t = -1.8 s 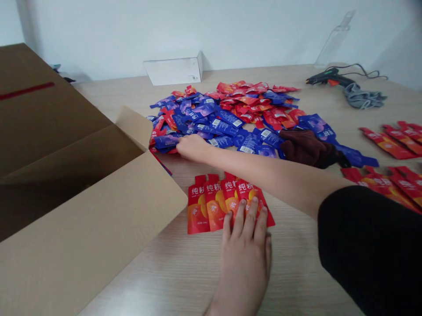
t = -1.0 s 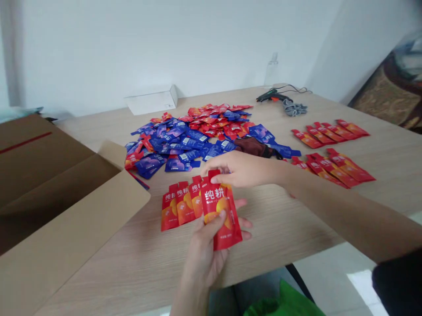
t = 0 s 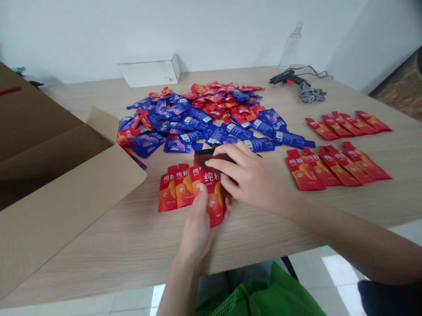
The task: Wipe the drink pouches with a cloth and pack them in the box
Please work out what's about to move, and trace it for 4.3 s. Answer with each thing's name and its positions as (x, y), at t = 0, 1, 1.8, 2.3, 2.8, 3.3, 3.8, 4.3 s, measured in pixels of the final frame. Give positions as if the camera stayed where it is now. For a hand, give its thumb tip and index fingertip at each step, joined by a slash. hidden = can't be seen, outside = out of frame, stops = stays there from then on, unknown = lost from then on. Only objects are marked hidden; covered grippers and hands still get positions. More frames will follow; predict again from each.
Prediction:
dark maroon cloth: (214, 160) (209, 182) (261, 206) (212, 186) (202, 190) (213, 194) (219, 190) (231, 88)
red peach drink pouch: (213, 195) (195, 179) (191, 190) (205, 200) (203, 195) (196, 190) (178, 185) (198, 203)
left hand: (207, 180)/(225, 188) (182, 175)/(203, 163) (181, 181)/(194, 170) (223, 199)/(215, 192) (193, 183)/(206, 168) (179, 182)/(199, 169) (152, 177)/(173, 163) (183, 182)/(193, 185)
right hand: (223, 172)/(208, 166) (208, 208)/(191, 199) (251, 187)/(233, 180) (214, 189)/(204, 187) (205, 195)/(186, 186) (217, 224)/(205, 228) (224, 216)/(223, 228) (237, 83)/(228, 84)

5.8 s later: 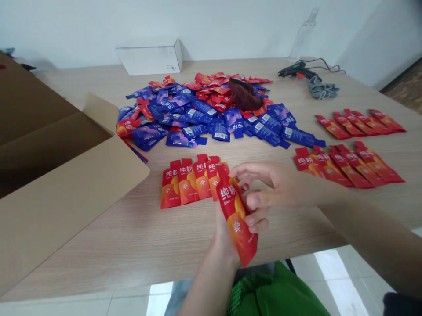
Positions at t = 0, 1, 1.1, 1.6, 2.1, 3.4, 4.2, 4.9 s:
dark maroon cloth: (245, 94) (245, 94) (245, 94) (245, 94) (245, 94) (245, 94) (243, 89) (188, 261)
red peach drink pouch: (236, 216) (229, 176) (228, 176) (234, 174) stops
red peach drink pouch: hidden hidden hidden hidden hidden (237, 204) (212, 181) (169, 191)
left hand: (243, 182)/(248, 197) (221, 197)/(225, 189) (226, 200)/(229, 189) (226, 203)/(239, 189) unknown
right hand: (243, 198)/(231, 181) (233, 171)/(221, 170) (233, 171)/(222, 173) (217, 101)/(218, 94) (219, 84)/(218, 81) (236, 166)/(216, 174) (238, 76)/(239, 73) (205, 254)/(175, 235)

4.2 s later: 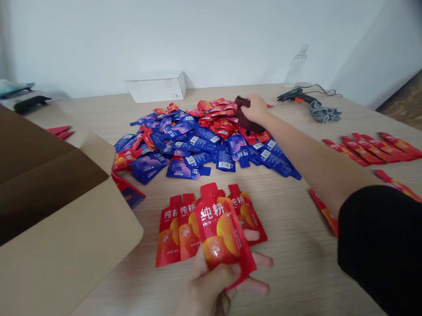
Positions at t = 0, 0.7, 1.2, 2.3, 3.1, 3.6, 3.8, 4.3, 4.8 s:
dark maroon cloth: (247, 117) hidden hidden hidden hidden (359, 267) (298, 204) (318, 220) (318, 220)
red peach drink pouch: (223, 237) (172, 264) (166, 272) (210, 306) (178, 286) outside outside outside outside
left hand: (235, 251)/(242, 234) (152, 302)/(202, 262) outside/(198, 268) (222, 304)/(207, 272) (150, 291)/(191, 271) outside/(120, 287) outside/(147, 286) outside/(172, 287) outside
right hand: (242, 106)/(242, 102) outside outside unknown

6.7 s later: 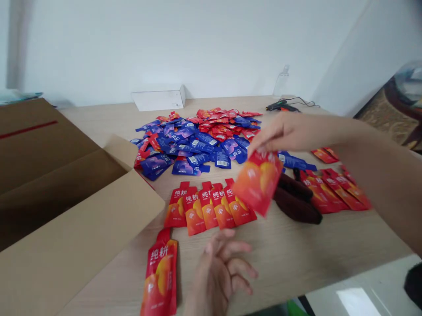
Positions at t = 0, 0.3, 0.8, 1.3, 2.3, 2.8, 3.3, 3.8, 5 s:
dark maroon cloth: (297, 198) (297, 198) (292, 190) (271, 231) (220, 304) (241, 273) (295, 224) (245, 225) (237, 289)
red peach drink pouch: hidden (250, 271) (235, 252) (229, 249) (198, 219) (205, 221) (205, 222) (218, 244) (202, 229)
left hand: (211, 244)/(235, 238) (271, 282)/(295, 275) (229, 241)/(264, 244) (223, 248)/(238, 234) (183, 220)/(214, 207) (194, 221)/(211, 201) (216, 230)/(215, 218) (220, 237)/(223, 223) (181, 220)/(193, 199)

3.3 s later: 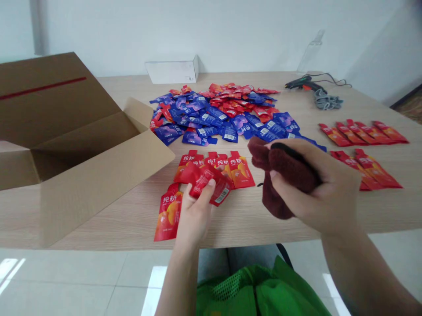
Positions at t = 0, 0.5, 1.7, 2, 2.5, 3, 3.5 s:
dark maroon cloth: (284, 177) (240, 178) (227, 227) (222, 174) (277, 165) (261, 123) (264, 121)
red peach drink pouch: (208, 183) (216, 201) (204, 189) (212, 197) (209, 197) (216, 204) (219, 219)
left hand: (215, 179)/(215, 172) (218, 187)/(221, 178) (187, 172)/(198, 159) (194, 172)/(211, 161) (192, 172)/(196, 160) (205, 189)/(209, 182) (203, 204)/(214, 193)
right hand: (272, 180)/(268, 157) (234, 180)/(225, 165) (229, 235)/(218, 231) (223, 188)/(209, 172) (259, 151)/(251, 149) (247, 117)/(255, 106) (231, 228)/(225, 220)

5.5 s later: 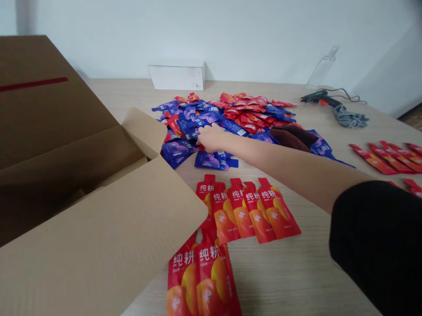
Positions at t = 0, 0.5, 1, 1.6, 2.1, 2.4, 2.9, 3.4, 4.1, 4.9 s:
dark maroon cloth: (293, 137) (293, 137) (293, 137) (293, 137) (291, 140) (367, 137) (384, 256) outside (304, 290) outside
red peach drink pouch: hidden (208, 139) (258, 99) (275, 232) (286, 241) (286, 238) (295, 276) (259, 261) (263, 233) (268, 266)
right hand: (206, 149)/(199, 144) (200, 131)/(199, 132) (282, 113)/(276, 102) (327, 219)/(327, 231) (282, 137)/(280, 127) (350, 128)/(338, 100) (370, 233)/(344, 188) outside (315, 304)/(272, 267) outside/(320, 275)

